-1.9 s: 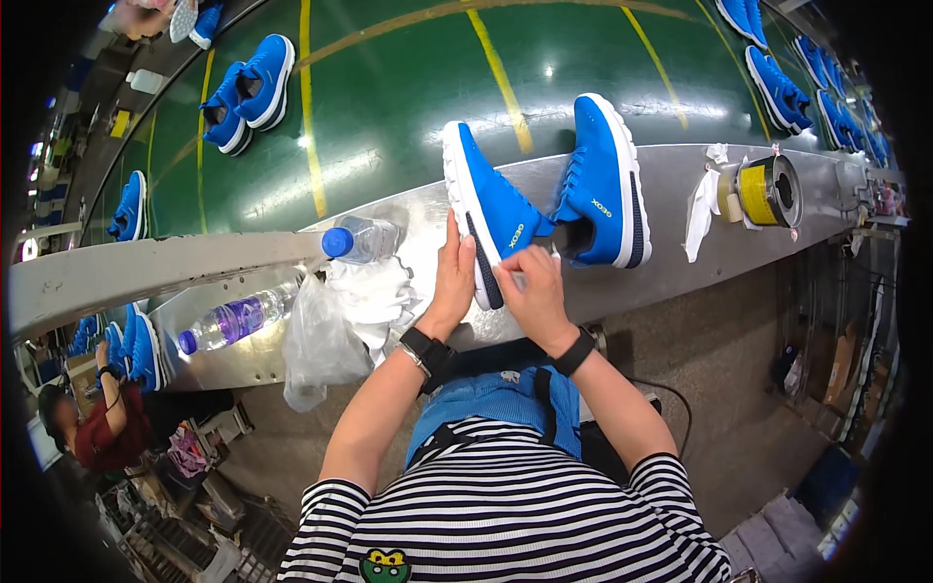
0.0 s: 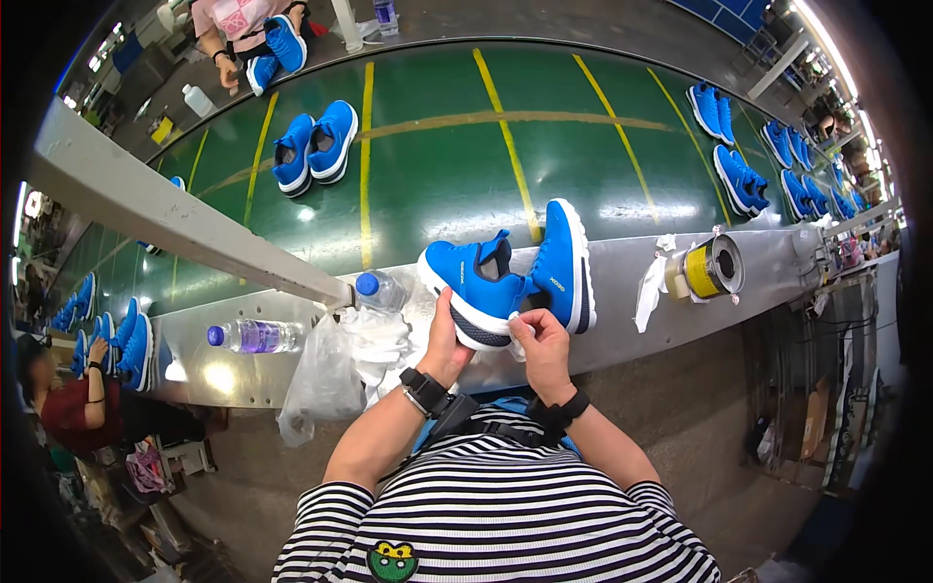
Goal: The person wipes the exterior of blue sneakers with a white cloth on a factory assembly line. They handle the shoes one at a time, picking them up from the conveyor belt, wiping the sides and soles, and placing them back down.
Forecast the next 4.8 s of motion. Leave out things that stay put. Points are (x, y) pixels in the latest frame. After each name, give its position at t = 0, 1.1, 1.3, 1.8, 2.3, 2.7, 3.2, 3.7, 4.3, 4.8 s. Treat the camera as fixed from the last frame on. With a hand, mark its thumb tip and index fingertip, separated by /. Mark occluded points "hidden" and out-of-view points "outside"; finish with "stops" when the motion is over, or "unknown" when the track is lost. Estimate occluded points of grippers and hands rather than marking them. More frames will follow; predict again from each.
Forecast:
blue sneaker with white sole: (472, 291) (471, 309) (468, 320) (508, 285) (500, 286) (508, 290) (516, 300) stops
blue sneaker with white sole: (563, 268) (543, 272) (559, 273) (606, 254) (605, 262) (604, 265) (590, 278) (559, 282) (567, 271) (566, 272)
left hand: (447, 286)/(474, 281) (444, 323)/(484, 310) (450, 338)/(489, 320) (489, 294)/(532, 285) (488, 297)/(522, 298) (491, 294)/(526, 300) (490, 312)/(496, 308) (495, 300)/(506, 304) (502, 303)/(493, 308) (498, 292)/(493, 304)
right hand: (512, 322)/(517, 321) (545, 294)/(571, 268) (576, 273)/(567, 267) (613, 255)/(583, 254) (611, 270)/(583, 277) (611, 275)/(584, 285) (623, 276)/(585, 288) (584, 289)/(570, 299) (581, 335)/(574, 302) (639, 293)/(641, 285)

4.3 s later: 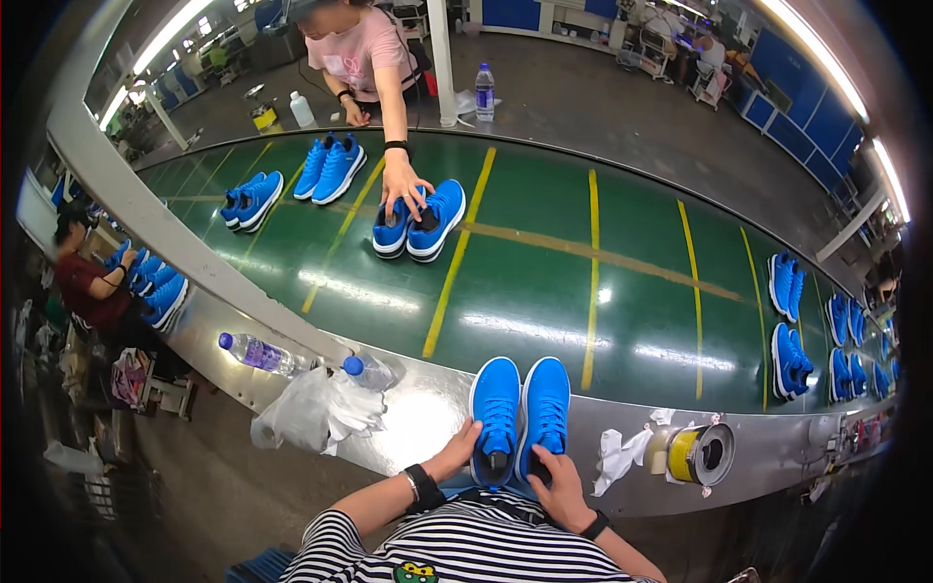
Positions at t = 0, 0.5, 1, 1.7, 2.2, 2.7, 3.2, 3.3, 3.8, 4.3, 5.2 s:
blue sneaker with white sole: (494, 418) (491, 421) (492, 419) (478, 436) (475, 433) (477, 421) (497, 416) (494, 416) (493, 418) (491, 425) (632, 318)
blue sneaker with white sole: (545, 418) (546, 418) (546, 418) (546, 418) (546, 418) (546, 418) (547, 416) (544, 416) (544, 415) (542, 415) (676, 305)
white wiping cloth: (620, 455) (625, 446) (615, 453) (479, 381) (470, 376) (626, 451) stops
left hand: (478, 423)/(475, 421) (478, 413)/(474, 419) (491, 410)/(485, 420) (494, 426)/(452, 388) (492, 423)/(449, 391) (486, 412)/(458, 390) (495, 403)/(478, 397) (491, 404)/(475, 397) (492, 408)/(470, 394) (508, 397)/(524, 394) (449, 454)/(452, 449)
right hand: (530, 481)/(535, 451) (613, 458)/(618, 451) (620, 436)/(624, 430) (492, 380)/(495, 377) (493, 371)/(495, 368) (642, 428)/(647, 415) (511, 496)/(505, 466) (509, 495)/(501, 465) (507, 493)/(499, 469) (505, 492)/(495, 471) (648, 364)/(653, 339)

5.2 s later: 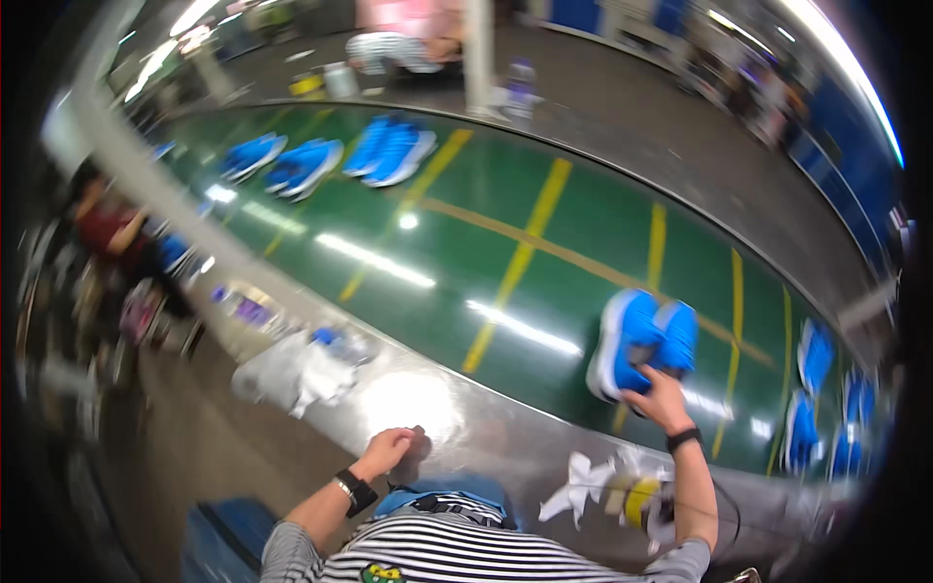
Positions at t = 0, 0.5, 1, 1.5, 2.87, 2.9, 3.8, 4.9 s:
blue sneaker with white sole: (622, 344) (658, 345) (700, 366) stops
blue sneaker with white sole: (672, 340) (696, 355) (726, 380) stops
blue sneaker with white sole: (290, 163) (290, 163) (290, 163) (286, 168) (157, 395) (162, 406) (425, 395) (434, 402)
blue sneaker with white sole: (312, 169) (312, 169) (312, 169) (303, 168) (176, 392) (184, 403) (473, 429) (496, 428)
left hand: (406, 440)/(411, 436) (299, 450)/(301, 447) (243, 288)/(242, 274) (306, 203)/(312, 186) (187, 426)/(181, 409) (194, 439)/(189, 419) (417, 478)/(437, 459) (416, 424)/(430, 413)
right hand: (624, 397)/(638, 371) (649, 378)/(664, 354) (285, 268)/(322, 192) (212, 264)/(240, 230) (212, 414)/(205, 352) (214, 479)/(195, 419) (466, 486)/(490, 468) (501, 465)/(509, 447)

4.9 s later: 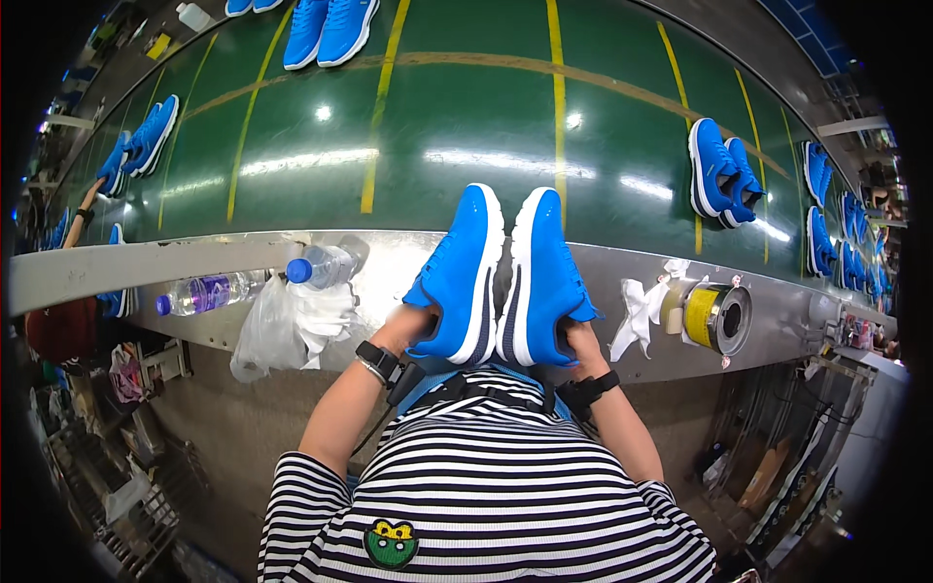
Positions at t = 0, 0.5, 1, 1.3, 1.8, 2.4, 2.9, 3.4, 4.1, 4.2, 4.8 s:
blue sneaker with white sole: (461, 277) (460, 281) (454, 281) (456, 286) (454, 282) (455, 288) (459, 285) (440, 272) (449, 230) (457, 222) (467, 214)
blue sneaker with white sole: (539, 280) (543, 289) (559, 298) (561, 304) (556, 294) (532, 293) (531, 294) (544, 281) (543, 242) (543, 238) (544, 223)
left hand: (444, 309)/(451, 288) (441, 293)/(454, 284) (436, 318)/(428, 264) (416, 319)/(424, 265) (425, 322)/(413, 266) (420, 282)/(413, 264) (424, 279)/(428, 269) (418, 248)/(428, 246) (414, 211)/(443, 212) (418, 210)/(451, 209) (441, 215)/(471, 210)
right hand: (553, 318)/(552, 295) (548, 329)/(549, 306) (571, 329)/(579, 297) (572, 338)/(591, 295) (569, 345)/(585, 299) (563, 312)/(574, 292) (559, 310)/(557, 290) (575, 279)/(567, 266) (589, 230)/(561, 221) (586, 227)/(556, 216) (580, 221)/(543, 208)

